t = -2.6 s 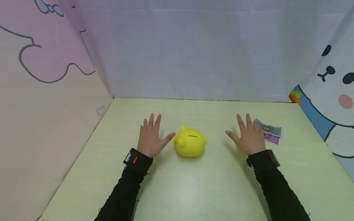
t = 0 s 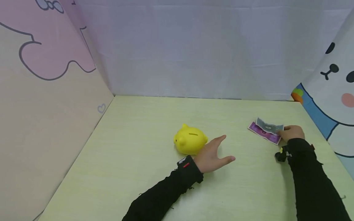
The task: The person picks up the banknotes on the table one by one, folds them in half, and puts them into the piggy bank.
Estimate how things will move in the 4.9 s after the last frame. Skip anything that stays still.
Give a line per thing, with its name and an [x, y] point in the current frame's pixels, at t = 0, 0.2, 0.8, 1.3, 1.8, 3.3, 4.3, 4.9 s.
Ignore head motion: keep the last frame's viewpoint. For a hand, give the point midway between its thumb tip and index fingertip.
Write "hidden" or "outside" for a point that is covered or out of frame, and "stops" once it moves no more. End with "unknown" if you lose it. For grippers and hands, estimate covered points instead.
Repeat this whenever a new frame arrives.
gray-green banknote: [269, 127] [270, 127] [272, 124] [265, 121] [256, 126] [243, 129] [217, 120] [205, 119]
left hand: [229, 146] [231, 147] [234, 146] [232, 144] [233, 139] [226, 130] [201, 121] [189, 120]
right hand: [281, 132] [284, 130] [286, 124] [278, 122] [269, 127] [258, 130] [231, 122] [218, 120]

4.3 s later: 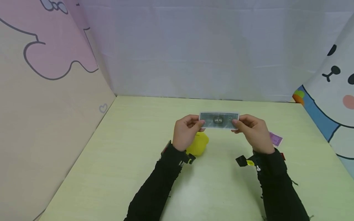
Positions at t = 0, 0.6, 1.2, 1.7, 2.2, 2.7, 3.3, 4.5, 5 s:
gray-green banknote: [219, 120] [207, 119] [203, 119] [203, 119] [204, 119] [205, 118] [206, 118] [208, 122] [206, 124]
left hand: [203, 121] [191, 120] [187, 119] [188, 119] [188, 119] [189, 117] [189, 117] [199, 121] [202, 124]
right hand: [232, 122] [219, 120] [215, 122] [216, 121] [216, 120] [217, 120] [217, 121] [212, 123] [210, 124]

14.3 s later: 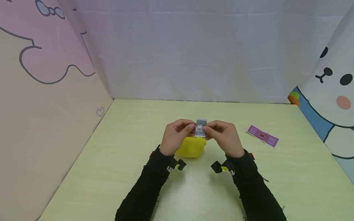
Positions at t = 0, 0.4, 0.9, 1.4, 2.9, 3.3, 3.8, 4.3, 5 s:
left hand: [194, 126] [196, 127] [197, 128] [198, 128] [200, 131] [200, 131] [201, 133] stops

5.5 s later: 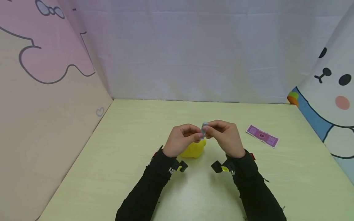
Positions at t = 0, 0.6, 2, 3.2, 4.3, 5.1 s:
gray-green banknote: [204, 131] [200, 129] [195, 131] [194, 132] stops
left hand: [202, 134] [197, 132] [188, 136] stops
right hand: [204, 128] [200, 128] [195, 130] [194, 131] [193, 132] [192, 135]

